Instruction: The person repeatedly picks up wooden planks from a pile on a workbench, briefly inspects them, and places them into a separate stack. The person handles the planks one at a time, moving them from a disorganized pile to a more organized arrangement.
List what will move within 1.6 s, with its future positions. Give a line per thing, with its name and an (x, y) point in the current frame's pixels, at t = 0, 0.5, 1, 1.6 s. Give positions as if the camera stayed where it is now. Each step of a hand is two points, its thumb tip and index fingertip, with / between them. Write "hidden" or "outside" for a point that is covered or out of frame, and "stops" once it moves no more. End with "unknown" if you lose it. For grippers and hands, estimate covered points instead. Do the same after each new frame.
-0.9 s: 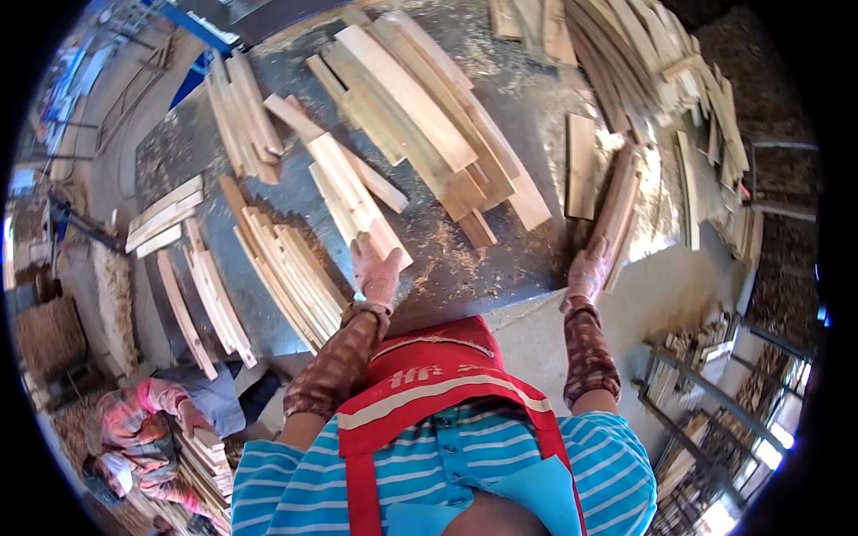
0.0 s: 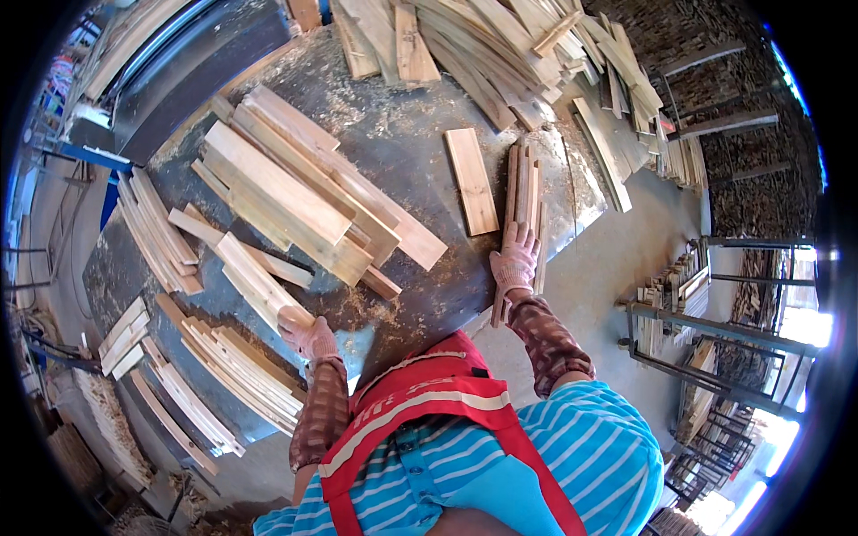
light wooden plank: (264, 285) (264, 284) (261, 303) (253, 316)
short wide pale wooden plank: (472, 181) (471, 176) (412, 143) (387, 156)
left hand: (317, 323)/(277, 316) (316, 325)/(283, 314) (289, 343)/(286, 332) (278, 365)/(270, 344)
right hand: (496, 253)/(517, 223) (464, 215)/(488, 188) (419, 155)/(437, 130) (313, 332)/(311, 299)

